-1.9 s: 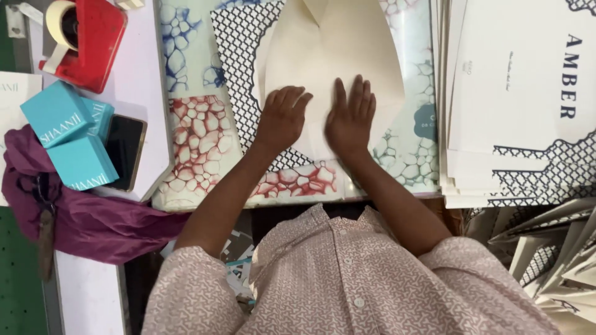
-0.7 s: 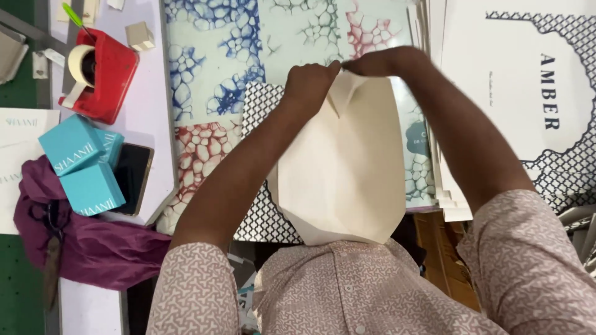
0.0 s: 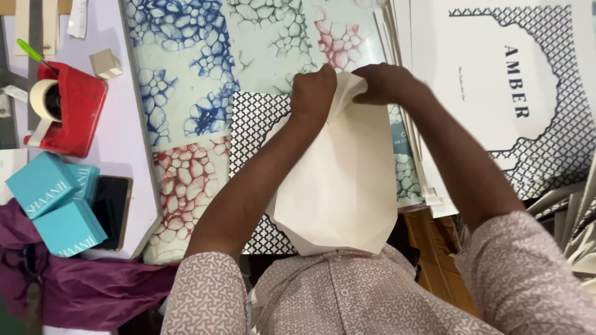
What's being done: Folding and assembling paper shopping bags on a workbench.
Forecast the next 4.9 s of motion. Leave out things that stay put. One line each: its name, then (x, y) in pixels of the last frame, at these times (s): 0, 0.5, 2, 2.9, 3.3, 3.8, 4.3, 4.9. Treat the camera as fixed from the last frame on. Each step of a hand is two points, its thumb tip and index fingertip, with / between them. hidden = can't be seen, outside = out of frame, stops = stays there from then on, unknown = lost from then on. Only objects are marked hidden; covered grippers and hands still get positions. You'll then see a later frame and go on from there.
white AMBER paper bag with black lattice print: (317, 167) (324, 173) (312, 190) (311, 182) (312, 185) (305, 180) (287, 149) (270, 168)
left hand: (322, 81)/(323, 81) (321, 78)/(322, 77) (334, 144)/(324, 106) (326, 143)/(326, 110) (327, 144)/(329, 117) (305, 138)/(285, 114) (232, 117)/(214, 112) (268, 126)/(226, 109)
right hand: (361, 100)/(354, 80) (349, 96)/(361, 89) (338, 130)/(331, 104) (323, 149)/(333, 119) (338, 131)/(349, 104) (356, 146)/(372, 121) (325, 198)/(321, 177) (300, 174)/(296, 149)

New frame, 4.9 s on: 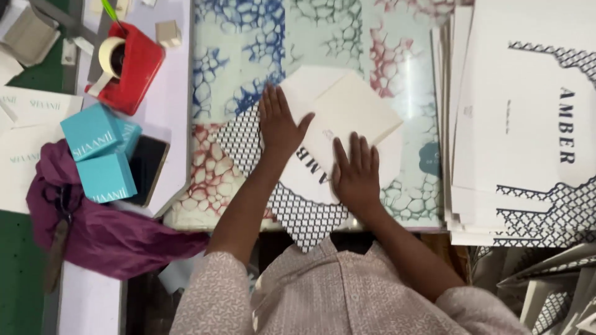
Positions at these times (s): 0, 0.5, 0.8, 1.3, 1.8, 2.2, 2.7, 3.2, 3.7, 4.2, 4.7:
white AMBER paper bag with black lattice print: (307, 154) (309, 144) (320, 143) (319, 149) (300, 159) (285, 159) (281, 166) (282, 161) (282, 148) (505, 201) outside
left hand: (312, 113)/(276, 88) (349, 152)/(350, 121) (338, 105)/(328, 76) (331, 100)/(323, 72) (323, 106)/(321, 87) (319, 120)/(312, 93) (312, 120)/(306, 98) (313, 120)/(305, 92) (318, 131)/(279, 114) (369, 208)/(367, 180) (366, 210)/(375, 196)
right hand: (337, 165)/(339, 140) (349, 168)/(349, 150) (342, 157)/(343, 133) (366, 164)/(395, 144) (342, 176)/(355, 141) (325, 156)/(321, 135) (302, 63)/(301, 78) (327, 184)/(328, 156) (355, 179)/(356, 158) unknown

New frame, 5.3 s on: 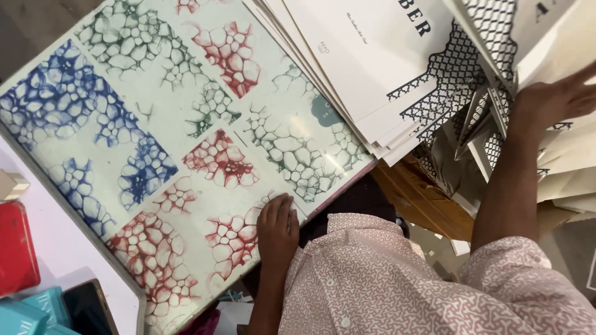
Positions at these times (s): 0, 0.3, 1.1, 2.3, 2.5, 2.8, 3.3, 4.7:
white AMBER paper bag with black lattice print: (545, 47) (549, 33) (569, 39) stops
white AMBER paper bag with black lattice print: (391, 37) (391, 37) (279, 112) (237, 172) (252, 140) (263, 136) (231, 174) (198, 151)
left hand: (293, 212)/(290, 198) (290, 212)/(286, 199) (271, 198)/(267, 182) (138, 148)/(107, 137) (142, 128)/(120, 113) (125, 127)/(104, 112) (127, 250)/(138, 247) (235, 279)/(239, 266)
right hand: (557, 96)/outside (548, 97)/outside (327, 199)/(314, 197) (324, 159)/(322, 140) (362, 139)/(360, 121) (390, 118)/(390, 106) (256, 210)/(229, 188) outside/(285, 322)

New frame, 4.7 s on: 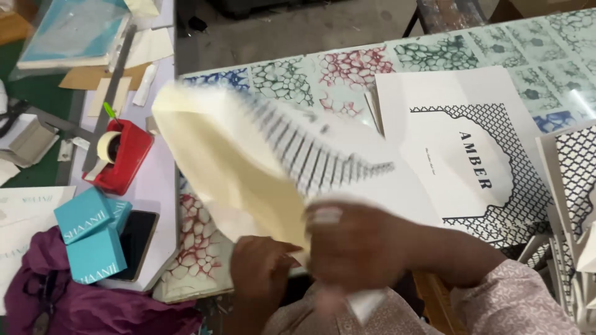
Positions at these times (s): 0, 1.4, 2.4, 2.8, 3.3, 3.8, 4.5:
white AMBER paper bag with black lattice print: (293, 177) (288, 167) (325, 199) (280, 202) (271, 208) (279, 203) (269, 206)
left hand: (288, 250)/(291, 248) (305, 261)/(296, 264) (214, 274)/(217, 258) (229, 289)/(204, 268) (246, 311)/(238, 304) (217, 300)/(218, 267) (244, 257)/(218, 237)
right hand: (323, 300)/(332, 257) (348, 210)/(354, 216) (445, 222)/(434, 216) (354, 257)/(343, 215) (357, 224)/(347, 216) (382, 241)/(362, 211) (329, 207)/(341, 184)

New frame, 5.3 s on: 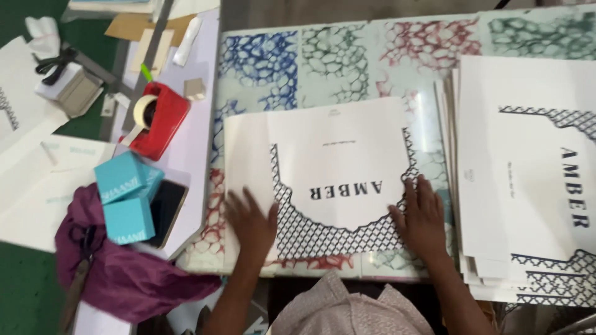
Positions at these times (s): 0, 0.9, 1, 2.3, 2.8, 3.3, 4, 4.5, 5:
white AMBER paper bag with black lattice print: (321, 181) (311, 170) (309, 169) (316, 172) (314, 158) (321, 167) (330, 174) (331, 180) (338, 174)
left hand: (276, 199)/(242, 181) (264, 218)/(239, 195) (261, 219)/(237, 193) (227, 252)/(212, 227) (220, 238)/(216, 224) (219, 232)/(229, 225) (230, 248)/(229, 232) (258, 218)/(256, 225) (321, 192)/(312, 162)
right hand: (390, 202)/(410, 176) (388, 189)/(403, 168) (393, 185)/(405, 167) (418, 198)/(422, 174) (407, 206)/(412, 182) (425, 204)/(425, 190) (449, 205)/(438, 203) (409, 195)/(407, 195) (354, 208)/(365, 176)

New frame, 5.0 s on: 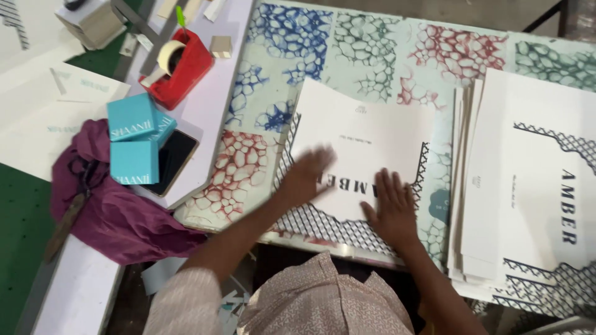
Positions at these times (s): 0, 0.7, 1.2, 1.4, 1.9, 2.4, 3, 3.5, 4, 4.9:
white AMBER paper bag with black lattice print: (354, 167) (351, 167) (351, 171) (347, 175) (349, 165) (347, 166) (301, 188) (303, 189) (302, 186) (298, 177)
left hand: (333, 182)/(331, 151) (339, 123)/(325, 94) (329, 117)/(304, 96) (338, 163)/(320, 139) (317, 203)/(307, 174) (275, 177)/(260, 153) (310, 173)/(297, 128) (313, 192)/(297, 140) (320, 193)/(291, 141) (307, 160)/(302, 147)
right hand: (364, 201)/(380, 173) (381, 123)/(403, 103) (375, 202)/(396, 179) (375, 207)/(393, 187) (388, 202)/(406, 185) (415, 209)/(440, 190) (325, 254)/(316, 260) (374, 180)/(381, 170) (350, 179)/(347, 156) (345, 236)/(350, 213)

